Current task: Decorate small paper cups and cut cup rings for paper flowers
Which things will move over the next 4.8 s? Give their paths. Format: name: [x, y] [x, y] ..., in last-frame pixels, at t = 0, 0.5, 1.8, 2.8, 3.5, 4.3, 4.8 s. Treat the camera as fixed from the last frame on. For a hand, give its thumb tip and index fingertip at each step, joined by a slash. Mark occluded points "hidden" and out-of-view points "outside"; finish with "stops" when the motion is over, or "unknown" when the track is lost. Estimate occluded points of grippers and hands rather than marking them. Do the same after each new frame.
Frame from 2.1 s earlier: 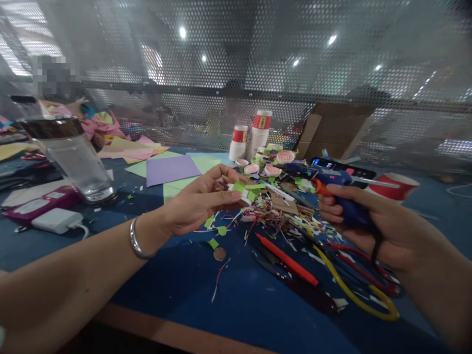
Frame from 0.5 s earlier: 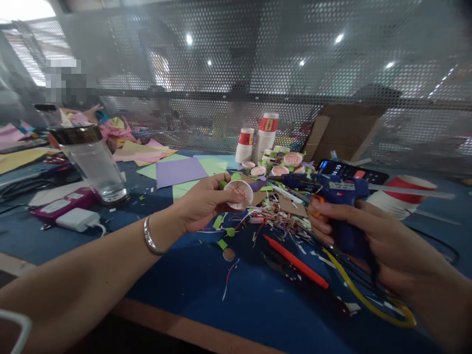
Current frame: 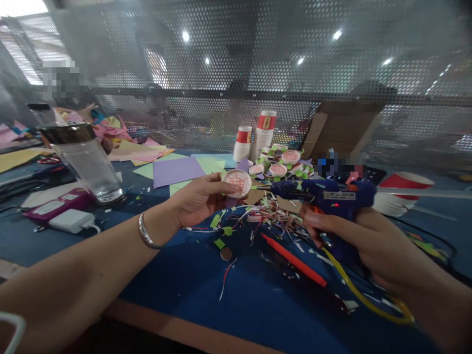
blue hot glue gun: [336, 198] [342, 204] [332, 208] [333, 208] [339, 207] [342, 209] [340, 207]
right hand: [301, 213]/[315, 235] [302, 220]/[316, 237] [302, 219]/[307, 234] [303, 220]/[306, 237] [305, 219]/[309, 236] [306, 221]/[299, 229] [305, 221]/[301, 230]

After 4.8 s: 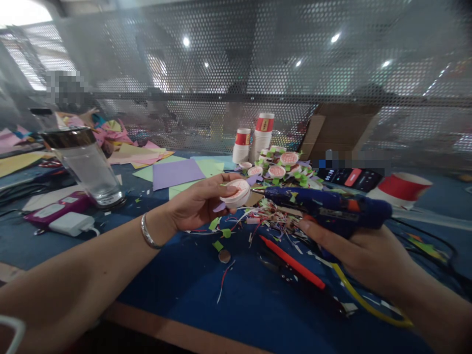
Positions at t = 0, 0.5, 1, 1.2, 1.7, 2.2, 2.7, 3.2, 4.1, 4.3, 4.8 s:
paper cup-base flower with purple and green petals: [235, 194] [236, 192] [232, 180] [233, 182] [236, 190] [236, 187] [233, 184] stops
blue hot glue gun: [333, 207] [325, 203] [318, 200] [317, 200] [321, 209] [313, 212] stops
left hand: [244, 190]/[244, 182] [243, 188]/[243, 183] [236, 178]/[231, 180] [237, 180]/[231, 180] [241, 186]/[236, 180] [237, 187]/[233, 175] [235, 187]/[230, 172] [230, 185]/[227, 171] stops

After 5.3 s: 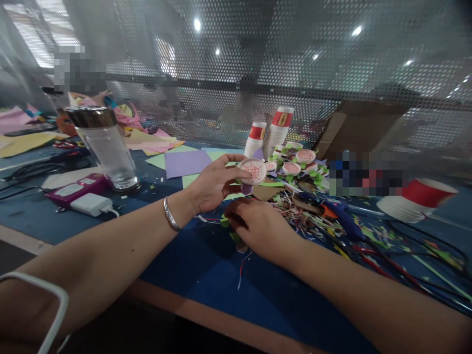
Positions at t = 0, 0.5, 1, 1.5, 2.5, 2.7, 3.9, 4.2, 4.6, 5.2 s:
paper cup-base flower with purple and green petals: [251, 172] [252, 172] [249, 173] [260, 191] [263, 195] [263, 195] [264, 198] [264, 199] [263, 201] [249, 177]
small green paper piece: [235, 237] [234, 236] [249, 225] [283, 186] [275, 187] hidden hidden hidden hidden hidden
left hand: [252, 175]/[244, 160] [251, 175]/[245, 160] [248, 178]/[245, 162] [264, 197]/[263, 182] [264, 204]/[262, 189] [265, 204]/[261, 189] [268, 207]/[262, 190] [267, 208]/[262, 191] [267, 209]/[262, 194] [253, 182]/[246, 170]
right hand: [234, 219]/[229, 222] [240, 236]/[226, 234] [254, 222]/[250, 224] [284, 185]/[286, 187] [277, 188]/[275, 189] [276, 187]/[272, 192] [274, 183]/[275, 198] [274, 185]/[276, 199] [272, 188]/[274, 201] [256, 208]/[255, 210]

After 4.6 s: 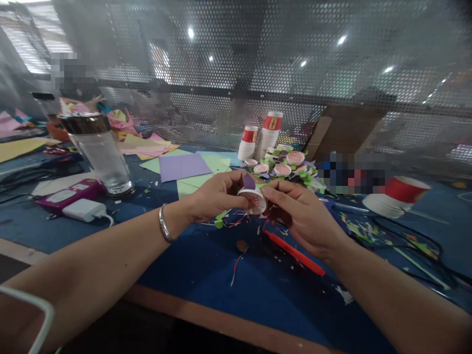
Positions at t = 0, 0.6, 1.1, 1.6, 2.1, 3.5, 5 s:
paper cup-base flower with purple and green petals: [252, 201] [240, 178] [233, 173] [235, 174] [244, 183] [258, 198] [260, 207]
round green paper petal: [218, 223] [218, 223] [218, 223] [240, 214] [266, 203] [274, 202] [278, 202]
left hand: [256, 208]/[252, 194] [243, 182]/[236, 171] [239, 174]/[230, 165] [240, 175]/[231, 166] [246, 185]/[243, 177] [258, 200]/[265, 189] [262, 211]/[265, 201]
right hand: [260, 188]/[263, 200] [247, 207]/[247, 209] [228, 223]/[222, 222] [220, 220]/[219, 223] [264, 201]/[260, 200] [275, 202]/[272, 180] [270, 201]/[267, 208]

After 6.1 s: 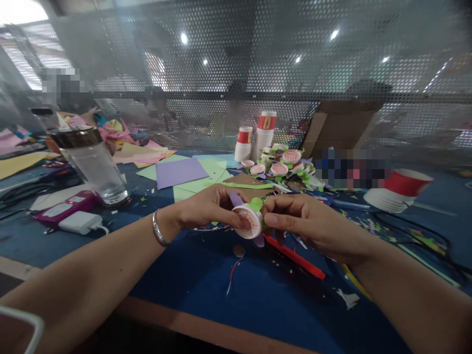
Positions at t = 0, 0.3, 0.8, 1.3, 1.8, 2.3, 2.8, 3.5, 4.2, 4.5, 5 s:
paper cup-base flower with purple and green petals: [248, 220] [251, 228] [250, 202] [252, 202] [250, 208] [248, 209] [252, 202] [243, 184] [248, 183] stops
left hand: [253, 229]/[249, 220] [257, 237]/[251, 226] [259, 203]/[244, 197] [254, 204]/[253, 193] [257, 207]/[258, 196] [256, 204]/[253, 190] [252, 197]/[238, 176] [249, 191]/[234, 178] [253, 190]/[234, 181] [251, 187]/[234, 179] [253, 189]/[238, 182]
right hand: [261, 220]/[265, 229] [258, 216]/[263, 231] [261, 203]/[261, 205] [261, 204]/[260, 202] [257, 213]/[258, 208] [257, 211]/[256, 208] [259, 202]/[258, 198] [251, 207]/[251, 210] [246, 208]/[254, 220] [246, 207]/[255, 221] [251, 202]/[258, 218]

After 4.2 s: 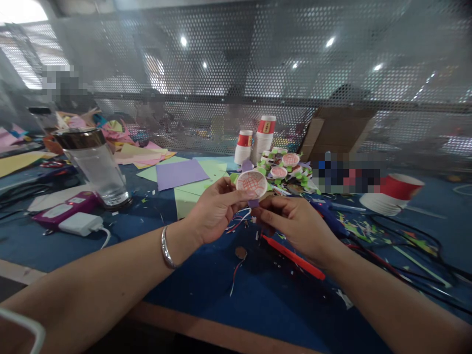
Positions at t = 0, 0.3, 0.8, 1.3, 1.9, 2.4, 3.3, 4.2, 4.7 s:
paper cup-base flower with purple and green petals: [251, 186] [250, 184] [252, 186] [249, 183] [249, 183] [254, 188] [253, 186] [277, 182] [301, 149]
left hand: [257, 192]/[238, 184] [255, 190]/[238, 182] [257, 192]/[242, 185] [256, 190]/[243, 184] [255, 190]/[241, 185] [264, 195]/[244, 190] [263, 190]/[248, 184] [286, 191]/[256, 171] [219, 131]/[213, 135]
right hand: [250, 211]/[257, 222] [251, 209]/[259, 223] [255, 204]/[261, 220] [253, 204]/[259, 218] [253, 203]/[258, 218] [251, 202]/[263, 221] [258, 203]/[260, 216] [285, 173]/[286, 181] [303, 146]/[306, 146]

